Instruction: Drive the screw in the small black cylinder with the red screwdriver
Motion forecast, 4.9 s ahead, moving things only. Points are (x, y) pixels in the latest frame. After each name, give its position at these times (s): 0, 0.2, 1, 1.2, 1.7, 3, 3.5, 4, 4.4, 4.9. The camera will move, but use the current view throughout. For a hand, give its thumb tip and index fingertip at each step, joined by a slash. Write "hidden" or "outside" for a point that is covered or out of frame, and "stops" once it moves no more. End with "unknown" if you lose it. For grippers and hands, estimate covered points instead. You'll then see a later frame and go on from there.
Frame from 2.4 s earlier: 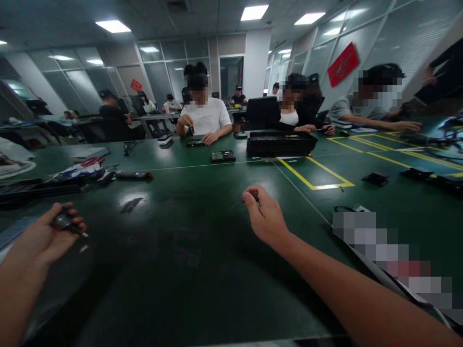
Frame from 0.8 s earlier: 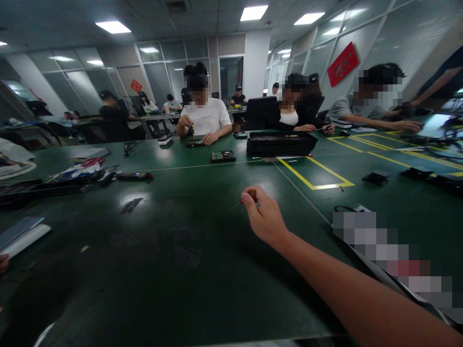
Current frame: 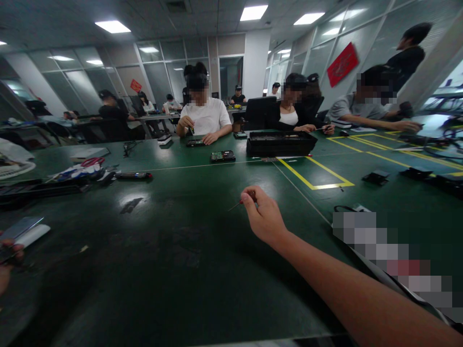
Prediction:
red screwdriver: (242, 201) (242, 201) (247, 190) (248, 197) (247, 198) (243, 204) (242, 203) (247, 195) (243, 197) (242, 199)
small black cylinder: hidden hidden (194, 192) (212, 198) (221, 209) stops
small silver round cap: hidden hidden (194, 190) (212, 196) (224, 208) stops
right hand: (243, 195)/(240, 198) (243, 194)/(241, 198) (247, 192)/(244, 185) (248, 190)/(247, 194) (254, 192)/(250, 191) (245, 199)/(237, 198) (244, 199)/(243, 191) (255, 184)/(250, 190) (248, 188)/(246, 193) (243, 193)/(245, 197)

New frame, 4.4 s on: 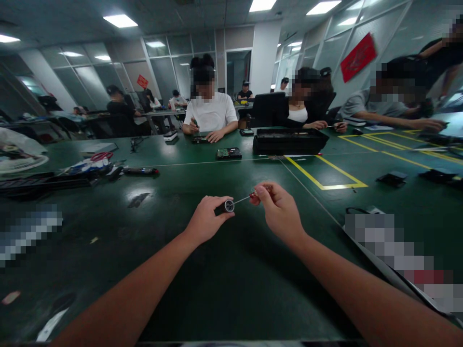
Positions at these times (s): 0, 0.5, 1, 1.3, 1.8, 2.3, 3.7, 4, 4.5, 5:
right hand: (257, 186)/(254, 191) (252, 191)/(253, 195) (250, 195)/(251, 197) (249, 201)/(248, 197) (254, 191)/(253, 193) (253, 190)/(252, 194) (256, 192)/(249, 190) (254, 193)/(250, 186) (258, 194)/(255, 187) (267, 181)/(261, 188)

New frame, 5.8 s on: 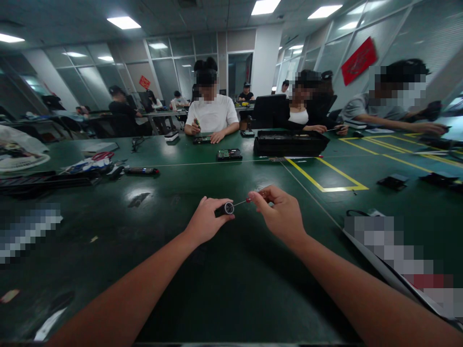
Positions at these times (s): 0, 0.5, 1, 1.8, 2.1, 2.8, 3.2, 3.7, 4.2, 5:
right hand: (250, 193)/(253, 201) (249, 198)/(248, 196) (248, 200)/(246, 200) (254, 195)/(248, 192) (256, 188)/(254, 194) (255, 190)/(252, 194) (253, 199)/(248, 197) (252, 195)/(250, 193) (259, 186)/(254, 191) (251, 196)/(250, 201)

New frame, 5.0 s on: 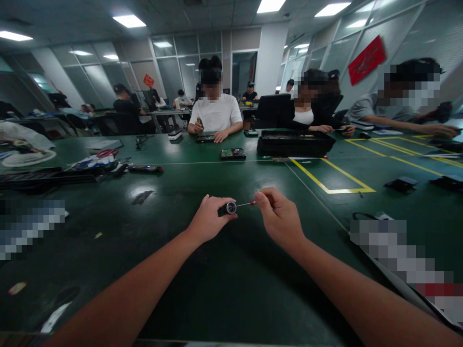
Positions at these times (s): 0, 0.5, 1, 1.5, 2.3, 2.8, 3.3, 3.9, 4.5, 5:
red screwdriver: (253, 202) (262, 194) (254, 196) (249, 202) (255, 196) (255, 196) (254, 198) (254, 199) (268, 182) (273, 179)
small black cylinder: (228, 208) (223, 202) (226, 206) (226, 208) (226, 209) (225, 207) (226, 208) (225, 208) (224, 201) (239, 208)
small silver round cap: (231, 207) (227, 200) (230, 205) (230, 206) (230, 208) (229, 206) (229, 207) (232, 213) (271, 222) (268, 221)
left hand: (235, 214)/(236, 202) (230, 209)/(232, 197) (233, 213)/(234, 200) (234, 214)/(234, 202) (232, 212)/(234, 200) (232, 214)/(233, 201) (232, 214)/(233, 202) (232, 214)/(233, 202) (232, 198)/(233, 196) (273, 229)/(269, 222)
right hand: (256, 195)/(254, 201) (270, 182)/(264, 190) (258, 189)/(254, 193) (252, 197)/(250, 202) (261, 186)/(257, 192) (262, 187)/(257, 192) (260, 191)/(256, 195) (260, 191)/(256, 195) (273, 185)/(271, 179) (276, 185)/(274, 177)

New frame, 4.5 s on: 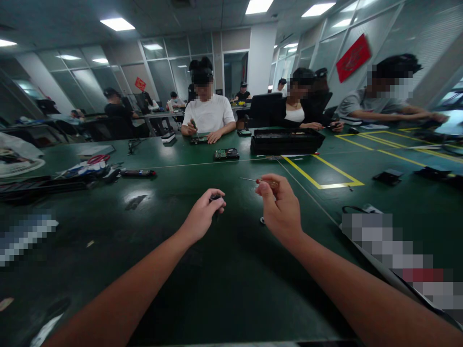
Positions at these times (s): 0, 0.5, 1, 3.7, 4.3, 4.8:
red screwdriver: (258, 181) (262, 178) (261, 179) (257, 189) (251, 196) (245, 199)
small black cylinder: (217, 202) (232, 208) (246, 213) hidden hidden hidden
small black cylinder: hidden hidden hidden (50, 228) (218, 200) (221, 210)
left hand: (224, 199)/(225, 197) (266, 227)/(263, 221) (254, 218)/(252, 214) (64, 217)/(69, 204) (223, 208)/(222, 190) (227, 217)/(230, 201)
right hand: (263, 184)/(261, 178) (265, 184)/(263, 176) (265, 185)/(262, 178) (250, 191)/(248, 182) (243, 196)/(249, 200) (248, 195)/(245, 191)

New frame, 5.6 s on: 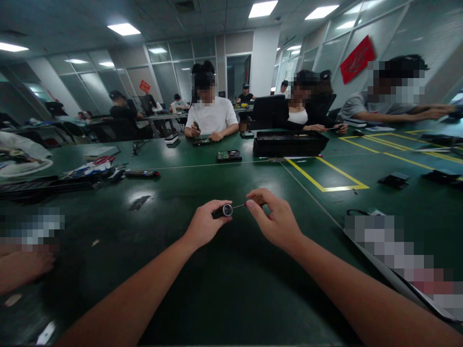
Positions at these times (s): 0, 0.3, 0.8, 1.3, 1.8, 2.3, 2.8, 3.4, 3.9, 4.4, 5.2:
right hand: (248, 201)/(245, 200) (252, 201)/(247, 196) (251, 196)/(248, 195) (262, 189)/(257, 194) (250, 198)/(248, 200) (250, 197)/(248, 199) (251, 195)/(248, 198) (252, 195)/(249, 198) (255, 195)/(251, 196) (253, 197)/(249, 199) (251, 197)/(248, 198)

